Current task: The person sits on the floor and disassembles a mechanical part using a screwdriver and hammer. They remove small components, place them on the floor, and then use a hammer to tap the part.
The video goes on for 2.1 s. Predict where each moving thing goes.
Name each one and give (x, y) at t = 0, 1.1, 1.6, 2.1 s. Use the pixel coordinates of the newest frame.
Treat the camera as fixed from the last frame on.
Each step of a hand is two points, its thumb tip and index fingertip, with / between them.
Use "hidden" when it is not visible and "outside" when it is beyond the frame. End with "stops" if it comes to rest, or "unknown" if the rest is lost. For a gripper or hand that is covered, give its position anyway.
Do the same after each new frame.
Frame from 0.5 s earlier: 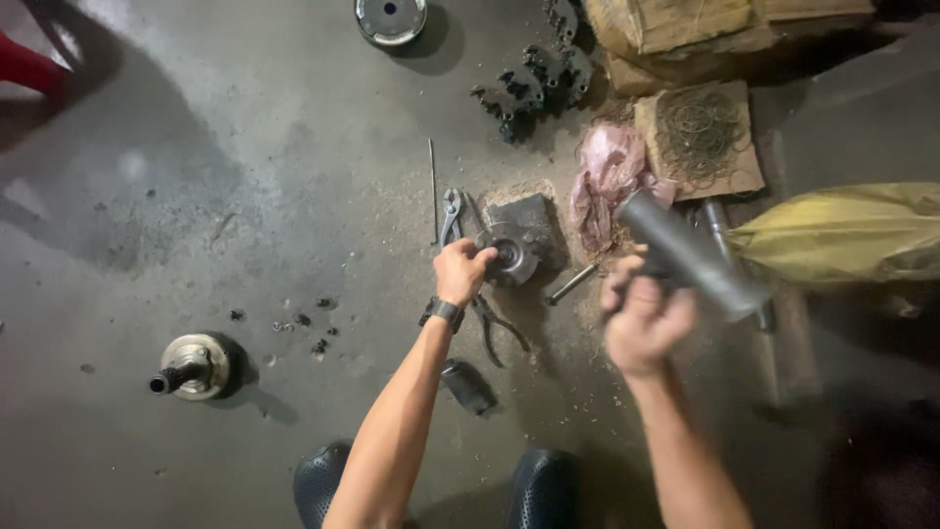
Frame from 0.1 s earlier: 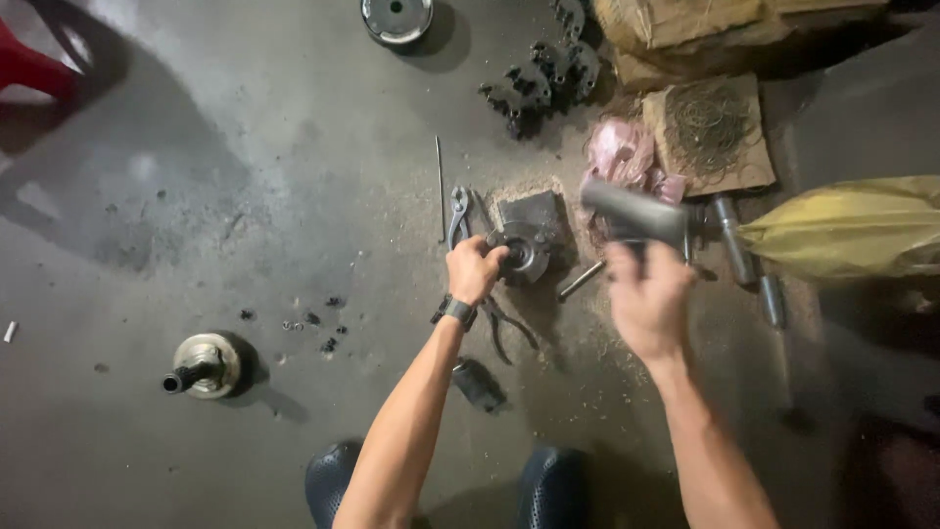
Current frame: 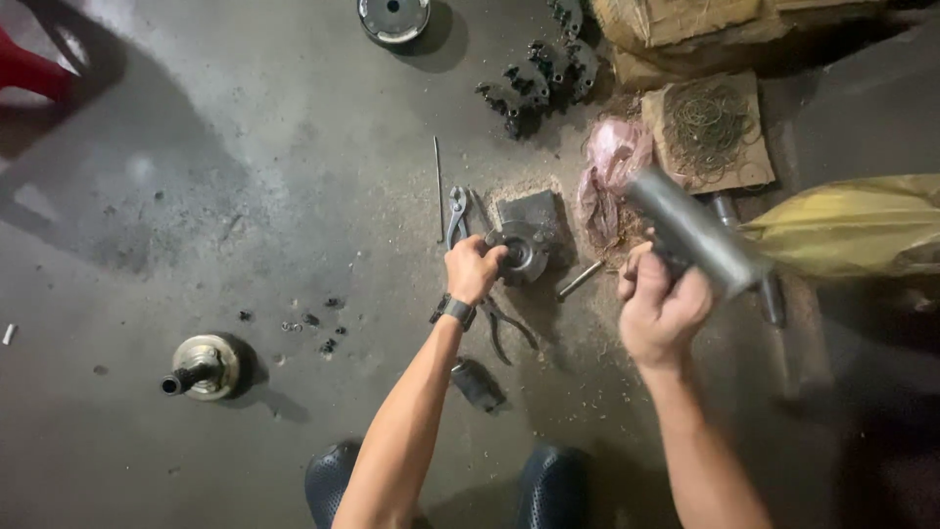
hammer with cylindrical steel head: (692, 235) (597, 236) (633, 176) (619, 284)
right hand: (644, 255)/(628, 260) (573, 254)/(578, 241) (604, 215)/(596, 211) (617, 311)/(627, 309)

